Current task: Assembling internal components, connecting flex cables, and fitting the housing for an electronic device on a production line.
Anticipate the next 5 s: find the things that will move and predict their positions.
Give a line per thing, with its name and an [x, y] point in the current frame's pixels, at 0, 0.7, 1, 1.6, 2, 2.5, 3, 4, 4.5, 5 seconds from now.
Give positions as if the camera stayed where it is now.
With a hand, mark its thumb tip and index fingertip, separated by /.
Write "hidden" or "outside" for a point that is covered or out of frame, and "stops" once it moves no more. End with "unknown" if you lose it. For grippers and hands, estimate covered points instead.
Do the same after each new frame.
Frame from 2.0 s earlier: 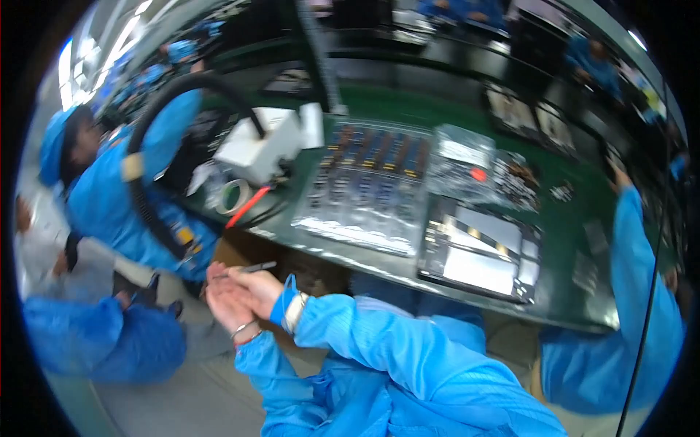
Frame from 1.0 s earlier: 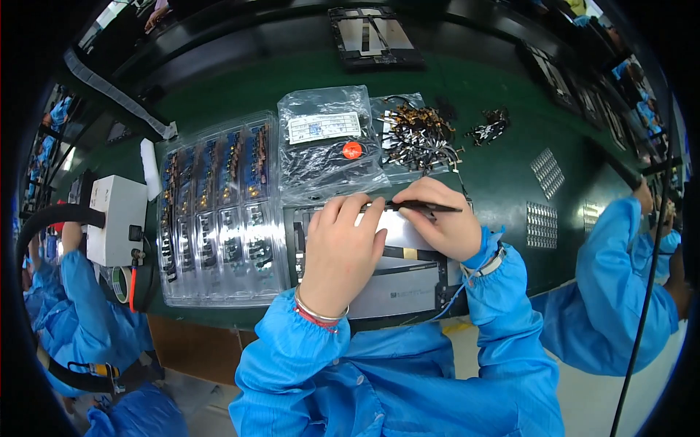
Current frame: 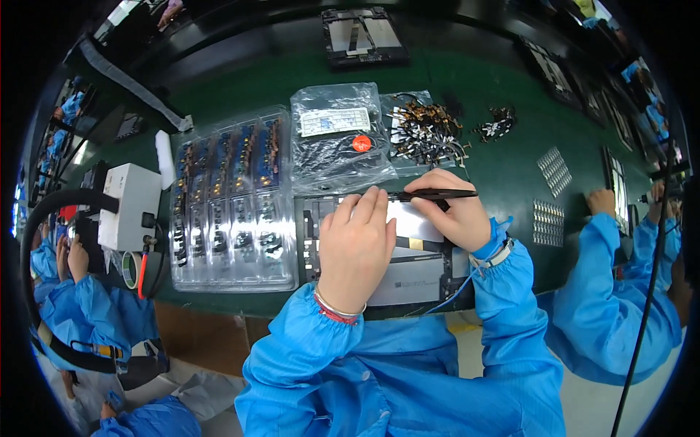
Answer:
black tweezers: [437, 194] [525, 361] [499, 362] [348, 300] [390, 290] [359, 343] [323, 365] [376, 344] [380, 392] [406, 351]
thin black flex cable: hidden hidden hidden [253, 256] [357, 262] [325, 291] [271, 326] [325, 329] [322, 338] [338, 326]
left hand: [390, 223]/[384, 195] [180, 162]/[181, 154] [210, 155]/[208, 149] [235, 265]/[235, 253] [297, 318]/[270, 312] [310, 321]/[305, 313] [223, 323]/[219, 324] [304, 328]/[297, 317] [308, 341]/[305, 341] [205, 219]/[206, 216]
right hand: [418, 200]/[411, 189] [500, 339]/[505, 332] [472, 341]/[474, 337] [297, 297]/[286, 261] [339, 288]/[332, 278] [331, 323]/[328, 303] [316, 350]/[297, 333] [332, 346]/[321, 325] [327, 350]/[323, 347] [348, 333]/[345, 326]

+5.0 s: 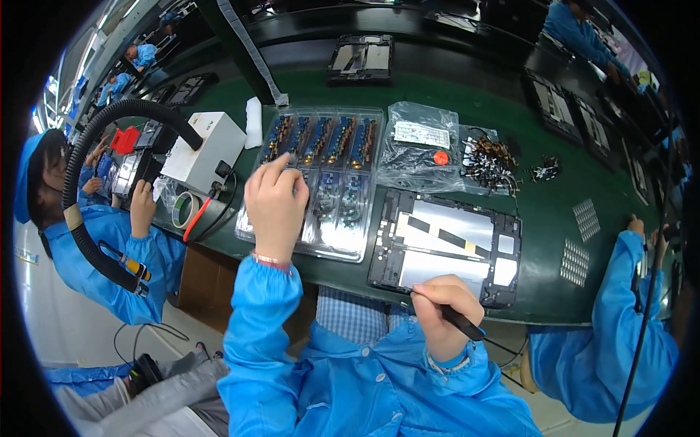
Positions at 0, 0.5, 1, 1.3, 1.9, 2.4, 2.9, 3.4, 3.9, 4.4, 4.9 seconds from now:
black tweezers: [457, 320] [542, 311] [470, 238] [466, 245] [524, 234] [532, 235] [520, 242] [481, 236] [476, 242] hidden hidden
tablet display assembly: [446, 247] [446, 247] [446, 247] [446, 247] [446, 247] [446, 247] [446, 247] [446, 247] [441, 258] [566, 292] [528, 290]
thin black flex cable: [402, 290] [437, 241] [459, 206] [460, 207] [490, 217] [490, 221] [492, 224] [472, 216] hidden hidden hidden
left hand: [293, 178]/[296, 175] [299, 201]/[302, 182] [444, 213]/[456, 188] [443, 218]/[456, 180] [447, 231]/[467, 198] [440, 239]/[463, 212] [454, 247]/[479, 221] [461, 328]/[474, 288] [433, 308]/[446, 303] [507, 339]/[532, 283] [490, 338]/[530, 320]
right hand: [409, 299]/[412, 287] [509, 284]/[512, 276] [475, 221]/[470, 208] [475, 226]/[469, 212] [520, 236]/[520, 220] [520, 229]/[520, 218] [515, 240]/[519, 221] [495, 231]/[480, 207] [483, 239]/[470, 221] [567, 234]/[578, 199] [549, 218]/[565, 179]

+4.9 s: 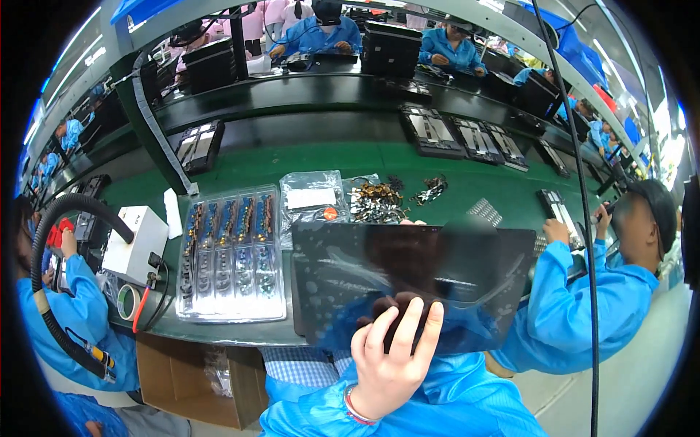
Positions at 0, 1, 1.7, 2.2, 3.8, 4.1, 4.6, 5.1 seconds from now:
black tweezers: hidden [447, 276] hidden hidden hidden [464, 285] [413, 330] [435, 279]
tablet display assembly: [410, 287] [355, 292] [378, 263] [302, 127] [263, 139] stops
tablet display assembly: [430, 131] [430, 131] [430, 131] [430, 131] [370, 238] [381, 303] [371, 286] [361, 293]
black foam pad: hidden hidden hidden hidden [384, 254] [377, 318] [365, 293] hidden
left hand: [411, 341]/[433, 311] [325, 333]/[305, 318] [319, 335]/[309, 315] [331, 330]/[331, 327] [344, 255]/[330, 231] [345, 292]/[344, 263] [342, 353]/[341, 326] [333, 346]/[305, 312]
right hand: [418, 227]/[418, 192] [434, 276]/[440, 265] [470, 282]/[458, 274] [348, 123]/[351, 131] [444, 271]/[427, 260] [440, 295]/[426, 284] [403, 321]/[392, 322] [429, 283]/[431, 267]

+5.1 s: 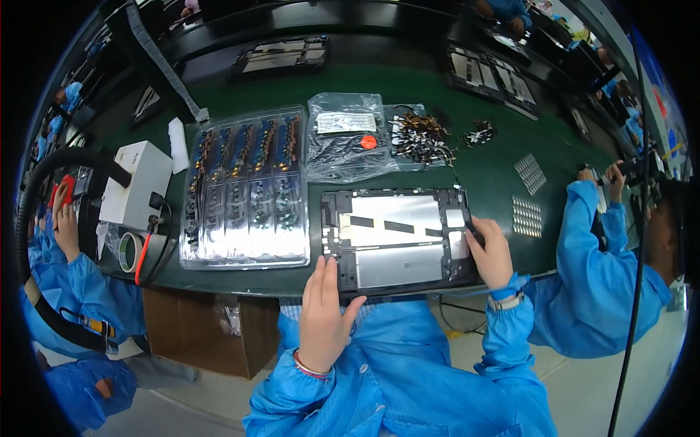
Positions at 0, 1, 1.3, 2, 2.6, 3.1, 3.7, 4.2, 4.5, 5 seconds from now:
black tweezers: [475, 233] [397, 167] [395, 169] [440, 262] [392, 309] [144, 309] [450, 220] [430, 184] stops
left hand: [359, 300]/[331, 260] [370, 207]/[353, 183] [371, 208]/[354, 183] [323, 222]/[343, 182] [276, 270]/[299, 218] [144, 342]/[140, 323] [308, 271]/[306, 234] [385, 210]/[385, 188] [381, 213]/[393, 187] [376, 212]/[384, 189]
right hand: [468, 236]/[472, 218] [376, 174]/[373, 161] [376, 176]/[372, 164] [412, 276]/[402, 259] [356, 324]/[343, 304] [132, 328]/[135, 330] [417, 235]/[410, 227] [409, 191]/[406, 185] stops

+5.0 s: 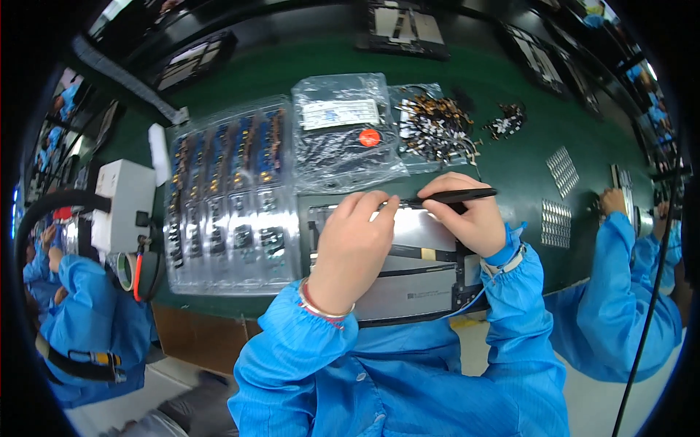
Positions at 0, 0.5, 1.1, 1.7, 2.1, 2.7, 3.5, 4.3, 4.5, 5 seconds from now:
black tweezers: [454, 197] [525, 332] [491, 359] [477, 358] [444, 349] [382, 327] [328, 355] [387, 353] [385, 352] [378, 380]
thin black flex cable: hidden hidden hidden hidden hidden [344, 292] [305, 348] [343, 344] [331, 342] [324, 343]
left hand: [384, 227]/[394, 200] [160, 179]/[158, 170] [179, 198]/[177, 194] [170, 186]/[165, 181] [216, 291]/[213, 284] [330, 324]/[329, 313] [194, 350]/[193, 348] [327, 349]/[324, 339] [319, 347]/[311, 333] [304, 339]/[299, 338]
right hand: [429, 203]/[425, 193] [507, 314]/[503, 318] [467, 341]/[460, 341] [452, 343]/[444, 344] [372, 336]/[354, 337] [345, 323]/[337, 306] [311, 361]/[295, 352] [341, 355]/[328, 330] [334, 351]/[326, 340] [323, 355]/[319, 346]

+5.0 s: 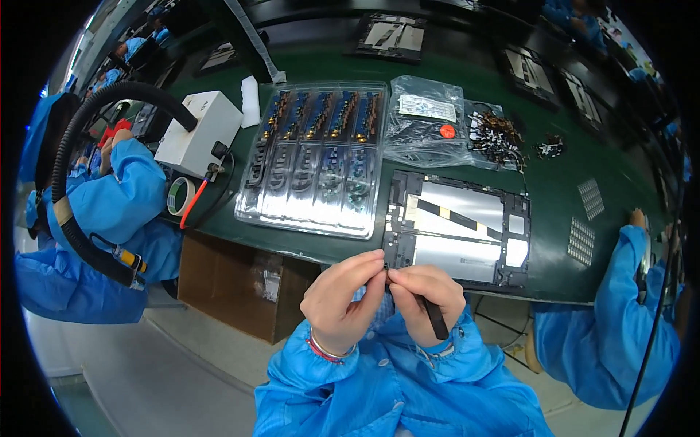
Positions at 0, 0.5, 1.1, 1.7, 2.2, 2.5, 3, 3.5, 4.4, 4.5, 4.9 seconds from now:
black tweezers: [433, 315] [517, 284] [471, 224] [527, 230] [532, 214] [529, 216] [499, 212] [472, 227] [489, 215] [492, 212] [500, 206]
tablet display assembly: [457, 229] [457, 229] [457, 229] [457, 229] [457, 229] [457, 229] [457, 229] [452, 244] [529, 257] [525, 254] [464, 227]
thin black flex cable: [387, 277] [470, 256] [470, 188] [491, 206] [495, 205] [500, 207] [480, 198] hidden hidden hidden hidden
left hand: [373, 268]/[375, 259] [325, 153]/[325, 147] [438, 190]/[471, 156] [436, 211]/[473, 186] [444, 215]/[464, 202] [453, 218]/[452, 216] [467, 305]/[475, 304] [439, 299]/[453, 291] [493, 306]/[537, 289] [492, 303]/[534, 287] [484, 289]/[487, 273]
right hand: [386, 285]/[390, 271] [480, 259]/[481, 252] [476, 205]/[474, 195] [524, 221]/[525, 207] [527, 212]/[535, 192] [525, 219]/[528, 199] [510, 207]/[500, 181] [481, 224]/[469, 199] [550, 214]/[557, 176] [549, 212]/[555, 173] [511, 216]/[496, 181]

